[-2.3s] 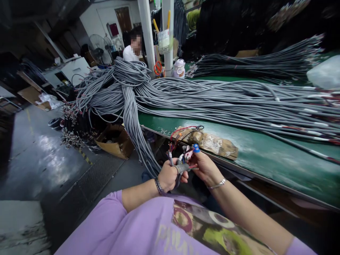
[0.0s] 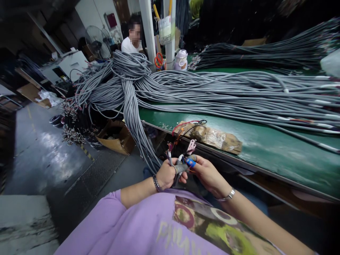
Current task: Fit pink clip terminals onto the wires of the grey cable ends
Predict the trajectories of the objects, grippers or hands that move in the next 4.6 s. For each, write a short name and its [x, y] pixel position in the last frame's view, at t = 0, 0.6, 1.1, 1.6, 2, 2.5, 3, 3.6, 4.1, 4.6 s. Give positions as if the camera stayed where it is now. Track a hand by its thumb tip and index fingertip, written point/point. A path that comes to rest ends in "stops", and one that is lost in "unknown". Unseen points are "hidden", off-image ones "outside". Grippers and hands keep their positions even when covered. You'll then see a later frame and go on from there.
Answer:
left hand: [188, 163]/[184, 167] [186, 162]/[182, 166] [184, 163]/[181, 165] [185, 163]/[182, 166] [186, 163]/[182, 167] [189, 156]/[186, 160] [189, 158]/[185, 162] stops
right hand: [186, 161]/[188, 164] [186, 161]/[187, 163] [184, 160]/[184, 161] [183, 159]/[185, 163] [195, 151]/[198, 156] [198, 142]/[191, 151] [202, 139]/[189, 148] [196, 141]/[190, 148] [195, 143]/[187, 146] [199, 143]/[191, 149]

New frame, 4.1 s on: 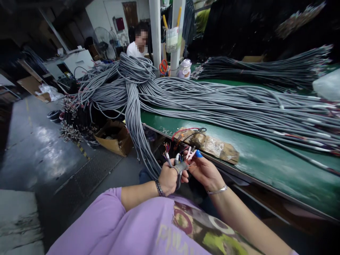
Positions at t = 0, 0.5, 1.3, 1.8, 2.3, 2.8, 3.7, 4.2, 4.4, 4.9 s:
grey cable ends with coloured wires: [173, 162] [171, 162] [174, 169] [174, 169] [177, 171] [169, 166] [173, 162] [176, 171] [178, 173] [175, 170]
left hand: [188, 161]/[184, 167] [186, 162]/[182, 168] [189, 173]/[184, 177] [188, 173]/[183, 176] [194, 179]/[187, 180] [183, 166]/[179, 170] [187, 163]/[183, 167] [192, 176]/[186, 178] [195, 181]/[188, 186] [190, 174]/[187, 180]
right hand: [195, 150]/[186, 152] [198, 150]/[190, 155] [190, 165]/[191, 168] [185, 170]/[189, 174] [186, 169]/[186, 171] [192, 157]/[191, 162] [200, 149]/[187, 158] [187, 170]/[185, 173] [185, 173]/[184, 173] [185, 170]/[187, 174]

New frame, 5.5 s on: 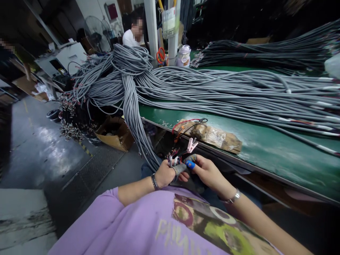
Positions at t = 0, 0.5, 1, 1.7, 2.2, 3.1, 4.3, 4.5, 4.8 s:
grey cable ends with coloured wires: [173, 162] [170, 161] [174, 163] [172, 156] [172, 155] [176, 162] [174, 155] [174, 155] [172, 157]
left hand: [188, 166]/[186, 171] [184, 160]/[183, 166] [189, 166]/[186, 174] [189, 156]/[190, 163] [189, 153]/[192, 161] [192, 164]/[191, 170] [190, 155]/[191, 161] [191, 156]/[191, 163] [188, 157]/[189, 163]
right hand: [186, 162]/[187, 165] [187, 160]/[188, 163] [183, 161]/[186, 165] [196, 140]/[189, 149] [200, 137]/[183, 147] [188, 159]/[189, 163] unknown

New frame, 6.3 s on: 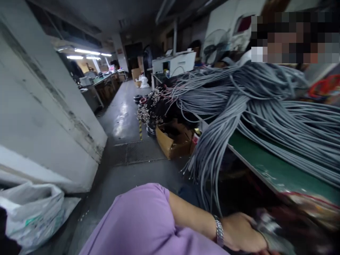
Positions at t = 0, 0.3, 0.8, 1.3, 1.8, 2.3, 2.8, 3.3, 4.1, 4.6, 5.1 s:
grey cable ends with coloured wires: hidden hidden hidden outside outside outside [261, 240] [243, 223] [258, 224] [264, 223] [266, 226]

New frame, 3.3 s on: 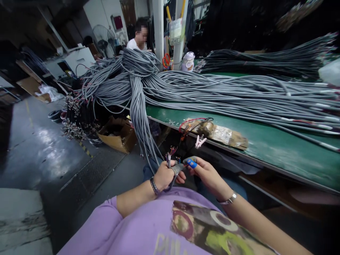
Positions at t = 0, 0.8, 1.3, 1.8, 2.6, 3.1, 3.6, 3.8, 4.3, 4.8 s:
grey cable ends with coloured wires: [171, 163] [176, 157] [177, 154] [179, 154] [179, 154] [182, 147] stops
left hand: [186, 164]/[183, 171] [191, 155]/[188, 164] [192, 153]/[189, 161] [193, 152]/[192, 161] [194, 154]/[191, 164] [201, 149]/[196, 158] [203, 151]/[198, 160] [204, 152]/[198, 161] [202, 151]/[197, 161] [202, 149]/[199, 159]
right hand: [187, 161]/[186, 165] [193, 153]/[195, 160] [194, 151]/[194, 154] [196, 151]/[195, 156] [197, 153]/[198, 157] [206, 135]/[198, 142] [207, 132]/[197, 140] [209, 131]/[197, 140] [206, 136]/[199, 142] [206, 134]/[198, 142]

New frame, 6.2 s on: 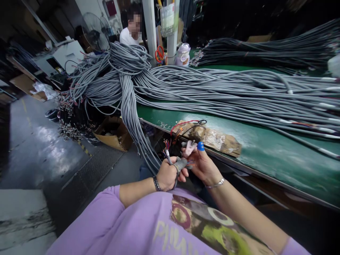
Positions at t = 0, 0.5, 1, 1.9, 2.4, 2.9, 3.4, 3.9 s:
grey cable ends with coloured wires: [169, 159] [168, 160] [170, 159] [171, 157] [169, 161] [172, 165] [170, 164] [173, 166]
left hand: [188, 158]/[185, 167] [185, 159]/[183, 167] [188, 160]/[184, 168] [188, 157]/[183, 166] [186, 161]/[182, 170] [189, 168]/[183, 176] [185, 165]/[180, 175] [189, 171]/[183, 178]
right hand: [199, 142]/[188, 147] [196, 142]/[187, 147] [197, 142]/[189, 148] [193, 143]/[187, 149] [196, 145]/[188, 152] [185, 163]/[186, 166] [191, 157]/[192, 157] [182, 165]/[184, 167]

